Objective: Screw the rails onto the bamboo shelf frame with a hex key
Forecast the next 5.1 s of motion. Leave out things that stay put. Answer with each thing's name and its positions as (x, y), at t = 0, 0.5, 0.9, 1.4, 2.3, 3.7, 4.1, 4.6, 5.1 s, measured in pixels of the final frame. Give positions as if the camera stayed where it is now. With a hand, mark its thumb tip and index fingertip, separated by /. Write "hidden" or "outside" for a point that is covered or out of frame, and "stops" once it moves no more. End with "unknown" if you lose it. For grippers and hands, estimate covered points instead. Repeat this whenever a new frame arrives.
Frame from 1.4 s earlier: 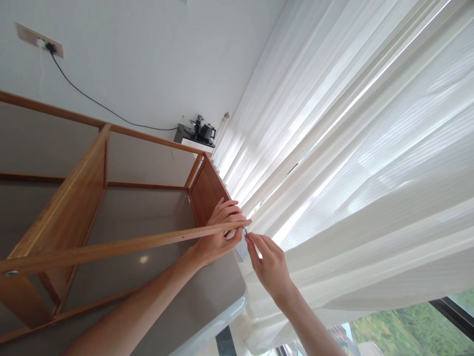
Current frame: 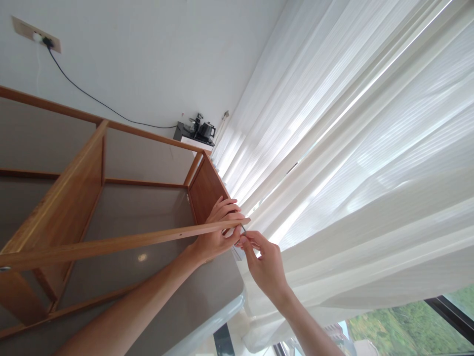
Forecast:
small L-shaped metal hex key: (244, 231) (244, 232) (246, 230) (244, 231) (246, 231) (256, 227) (254, 228) stops
right hand: (243, 239)/(238, 241) (249, 241)/(242, 238) (257, 239)/(246, 232) (257, 237)/(245, 235) (256, 237)/(245, 232) (253, 234)/(253, 227) (249, 233)/(249, 231) stops

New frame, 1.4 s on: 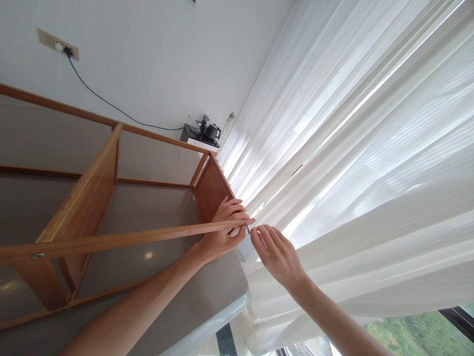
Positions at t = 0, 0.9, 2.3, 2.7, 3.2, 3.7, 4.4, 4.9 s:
small L-shaped metal hex key: (249, 230) (251, 230) (261, 227) (259, 228) (259, 229) (256, 229) stops
right hand: (261, 237)/(250, 234) (261, 237)/(250, 232) (258, 233)/(258, 227) (254, 232)/(253, 231) (256, 234)/(252, 234) (255, 234)/(251, 233) stops

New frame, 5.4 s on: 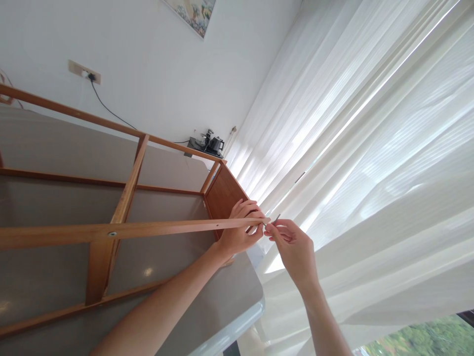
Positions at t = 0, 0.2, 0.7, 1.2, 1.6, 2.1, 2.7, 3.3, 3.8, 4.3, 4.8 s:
small L-shaped metal hex key: (275, 222) (273, 223) (275, 222) (268, 228) stops
right hand: (270, 225)/(271, 229) (269, 227)/(269, 231) (271, 227)/(278, 216) (274, 234)/(270, 228) (267, 234)/(262, 237) (268, 236)/(265, 238) (272, 238)/(266, 234) (275, 236)/(267, 233) (282, 232)/(269, 229) (278, 236)/(268, 232) (280, 236)/(268, 231)

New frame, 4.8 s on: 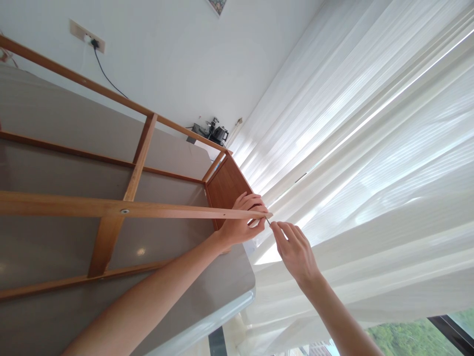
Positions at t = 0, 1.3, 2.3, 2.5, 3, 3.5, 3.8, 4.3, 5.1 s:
right hand: (281, 231)/(270, 225) (269, 229)/(266, 233) (276, 230)/(269, 229) (276, 231)/(269, 228) (273, 230)/(267, 230) (268, 226)/(263, 232) stops

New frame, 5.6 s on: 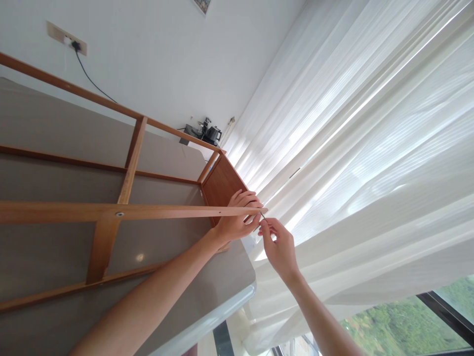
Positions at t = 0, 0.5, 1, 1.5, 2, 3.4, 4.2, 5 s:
right hand: (263, 222)/(259, 227) (262, 220)/(260, 229) (266, 226)/(261, 228) (266, 225)/(261, 226) (265, 222)/(260, 227) (271, 223)/(264, 219) (270, 224)/(262, 219) (263, 218)/(259, 225)

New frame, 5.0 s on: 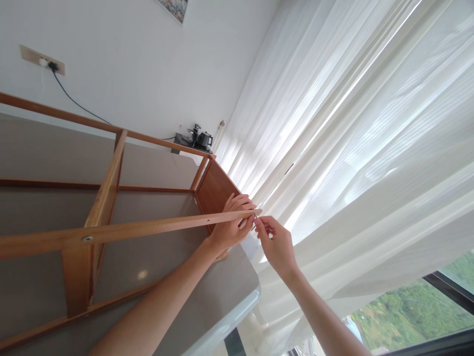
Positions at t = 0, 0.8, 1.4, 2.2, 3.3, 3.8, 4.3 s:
small L-shaped metal hex key: (256, 219) (267, 214) (257, 218) (257, 220) (258, 216) (264, 215) (256, 217)
right hand: (256, 220)/(254, 228) (267, 228)/(256, 217) (260, 223)/(256, 222) (255, 224)/(249, 232) (261, 222)/(258, 220) (264, 223)/(255, 221) (261, 220)/(256, 221)

